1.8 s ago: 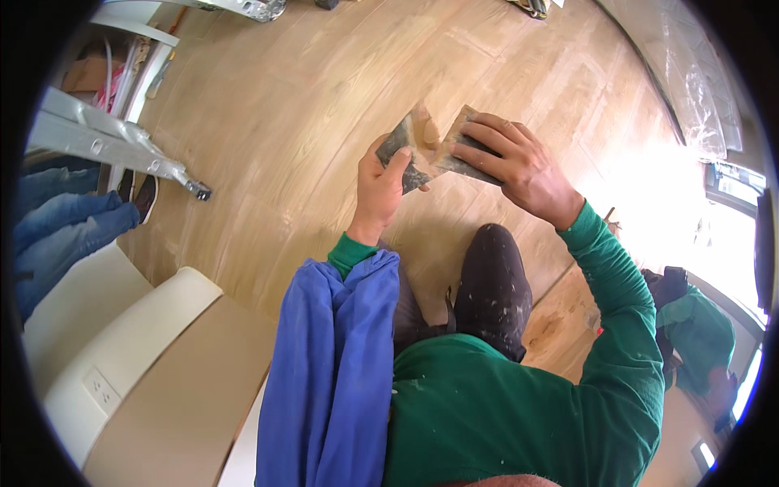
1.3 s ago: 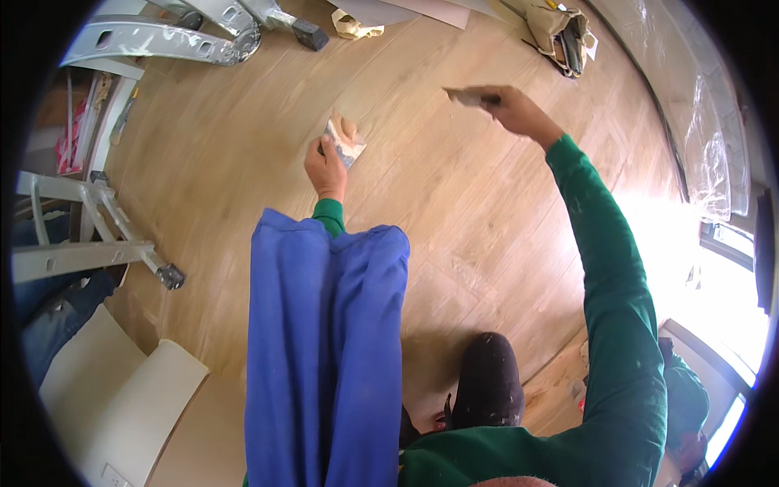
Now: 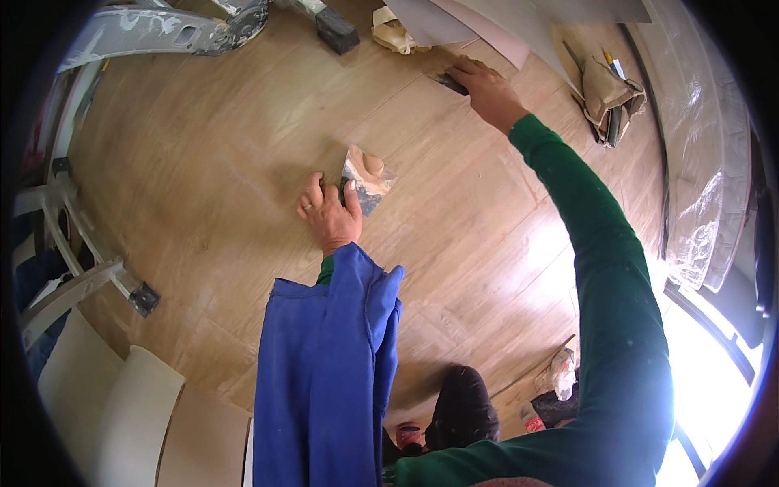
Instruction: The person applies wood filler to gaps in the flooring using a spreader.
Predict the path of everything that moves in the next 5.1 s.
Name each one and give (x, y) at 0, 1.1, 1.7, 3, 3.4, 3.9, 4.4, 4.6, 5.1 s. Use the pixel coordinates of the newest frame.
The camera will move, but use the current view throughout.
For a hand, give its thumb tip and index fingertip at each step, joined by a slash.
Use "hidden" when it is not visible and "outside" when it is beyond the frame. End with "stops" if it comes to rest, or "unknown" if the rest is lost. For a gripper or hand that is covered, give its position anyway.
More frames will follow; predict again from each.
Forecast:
dark metal spreader: (452, 80) (403, 88) (438, 81) (389, 172) (433, 85) (409, 86) (392, 128) (371, 129) (391, 125)
right hand: (472, 82)/(451, 68) (420, 101)/(418, 96) (460, 84)/(440, 72) (409, 180)/(385, 168) (457, 88)/(429, 78) (436, 89)/(413, 78) (411, 127)/(396, 116) (394, 127)/(380, 117) (411, 135)/(394, 122)

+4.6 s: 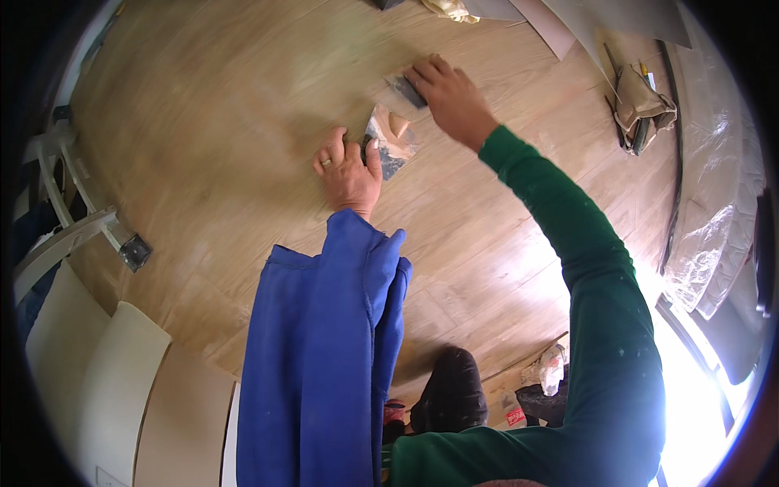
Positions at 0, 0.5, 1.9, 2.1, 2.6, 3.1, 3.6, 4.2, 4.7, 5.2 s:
metal spreader loaded with filler: (391, 140) (388, 140) (384, 155) (391, 139) (390, 143) (390, 145) (388, 145) (353, 249) outside outside
dark metal spreader: (408, 88) (429, 87) (371, 99) (391, 73) (422, 67) (478, 38) (419, 97) (469, 411) outside outside
left hand: (374, 143)/(358, 151) (371, 145)/(354, 152) (373, 145)/(357, 153) (373, 142)/(359, 151) (373, 148)/(361, 157) (373, 146)/(359, 159) (371, 145)/(356, 154) (330, 255)/(336, 248) outside outside
right hand: (433, 89)/(418, 76) (449, 100)/(433, 84) (387, 111)/(382, 103) (419, 83)/(401, 68) (437, 80)/(433, 72) (493, 59)/(474, 36) (438, 119)/(428, 104) (470, 420)/(465, 410) outside outside

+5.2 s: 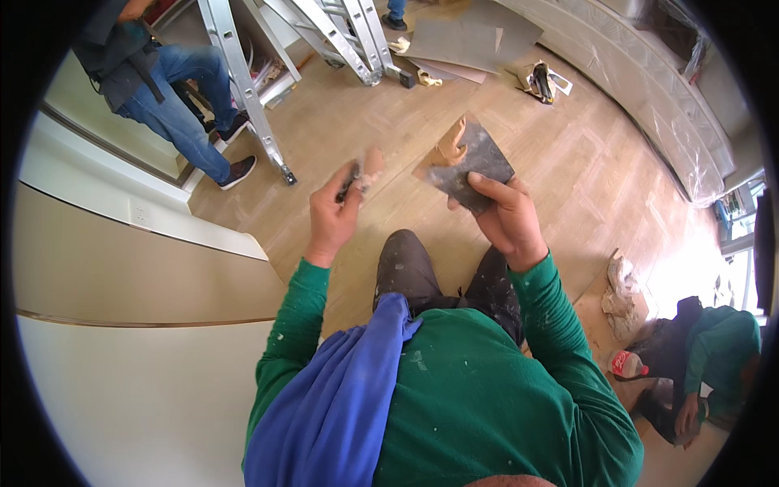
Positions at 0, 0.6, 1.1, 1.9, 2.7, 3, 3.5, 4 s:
metal spreader loaded with filler: (363, 173) (405, 192) (424, 230) (422, 227) (440, 213) (476, 243) (442, 234) (420, 228)
dark metal spreader: (465, 163) (445, 165) (432, 120) (440, 124) (501, 238) (502, 258) (475, 230) (487, 249)
left hand: (359, 188)/(363, 163) (399, 196)/(404, 191) (418, 232)/(420, 228) (418, 230)/(418, 225) (432, 225)/(438, 203) (444, 258)/(474, 245) (432, 230)/(442, 228) (406, 230)/(410, 226)
right hand: (475, 176)/(461, 156) (463, 175)/(441, 160) (437, 123)/(436, 121) (442, 130)/(439, 125) (501, 254)/(497, 229) (516, 253)/(500, 247) (489, 269)/(483, 224) (484, 273)/(488, 242)

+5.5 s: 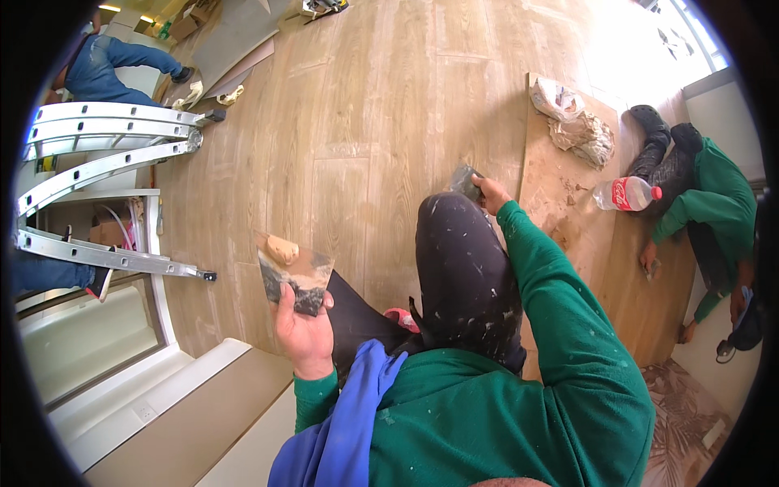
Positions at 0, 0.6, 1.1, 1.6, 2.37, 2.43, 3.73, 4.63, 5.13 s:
metal spreader loaded with filler: (293, 274) (243, 301) (250, 422) (271, 426) (335, 146) (327, 156) hidden hidden hidden
dark metal spreader: (465, 184) (468, 181) (475, 178) (478, 165) (468, 175) (437, 180) (681, 33) hidden outside
left hand: (279, 286)/(286, 271) (238, 320)/(231, 295) (246, 441)/(235, 424) (266, 456)/(244, 432) (318, 161)/(326, 148) (323, 167)/(329, 155) unknown
right hand: (472, 174)/(469, 182) (478, 172)/(473, 175) (481, 170)/(473, 172) (483, 157)/(475, 160) (479, 170)/(478, 181) (448, 167)/(451, 180) (674, 30)/(670, 31) unknown

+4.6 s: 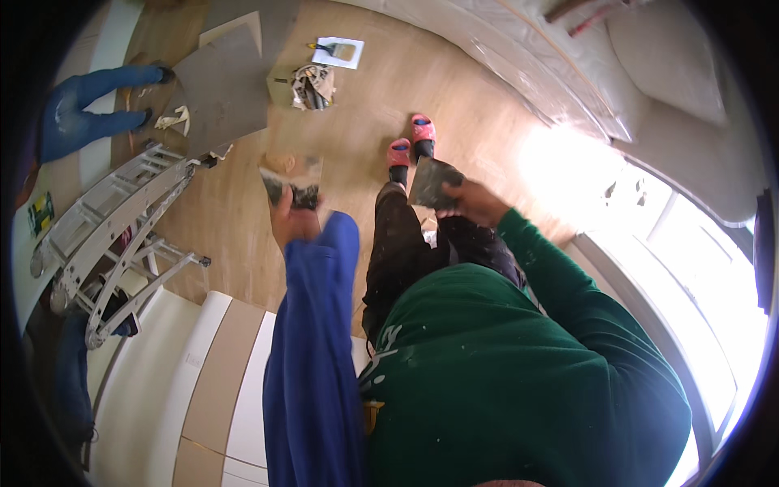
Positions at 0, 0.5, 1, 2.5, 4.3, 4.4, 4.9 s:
metal spreader loaded with filler: (292, 181) (257, 206) (190, 168) (327, 53) (310, 71) stops
dark metal spreader: (435, 184) (390, 213) (351, 240) (438, 80) (447, 63) stops
left hand: (286, 189)/(286, 176) (254, 217)/(251, 203) (185, 178)/(189, 166) (318, 52)/(322, 46) (301, 73)/(303, 65) stops
right hand: (449, 188)/(438, 188) (401, 237)/(398, 234) (354, 237)/(359, 234) (447, 80)/(441, 76) (451, 68)/(446, 63) stops

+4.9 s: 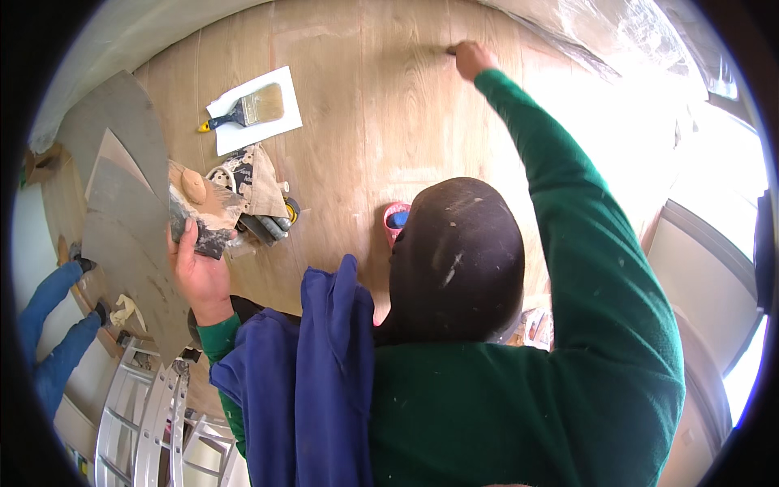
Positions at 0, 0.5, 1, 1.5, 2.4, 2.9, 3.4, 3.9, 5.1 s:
metal spreader loaded with filler: (202, 208) (239, 189) (135, 183) (127, 267) (124, 258) (122, 245) (114, 245) (107, 266) (103, 294)
dark metal spreader: (452, 50) (420, 85) (192, 85) (276, 55) (284, 58) (375, 69) (497, 79) (252, 217) (455, 114)
paintbrush with blue and yellow handle: (247, 111) (247, 111) (247, 111) (247, 111) (247, 111) (319, 102) (459, 124) hidden (455, 146)
white sheet: (254, 111) (254, 111) (254, 111) (254, 111) (254, 111) (324, 110) (473, 122) hidden (461, 151)
beige patterned tool bag: (252, 195) (252, 195) (252, 195) (252, 195) (252, 195) (252, 195) (252, 195) (249, 197) (410, 88)
left hand: (186, 226)/(184, 205) (225, 200)/(226, 178) (123, 204)/(119, 183) (127, 283)/(123, 268) (124, 272)/(122, 251) (124, 264)/(123, 246) (114, 262)/(110, 247) (107, 281)/(102, 268) (104, 308)/(97, 295)
right hand: (460, 52)/(449, 49) (440, 100)/(416, 82) (236, 60)/(179, 88) (273, 53)/(277, 56) (277, 76)/(284, 74) (369, 77)/(368, 81) (499, 87)/(501, 82) (280, 204)/(279, 202) (488, 120)/(481, 110)

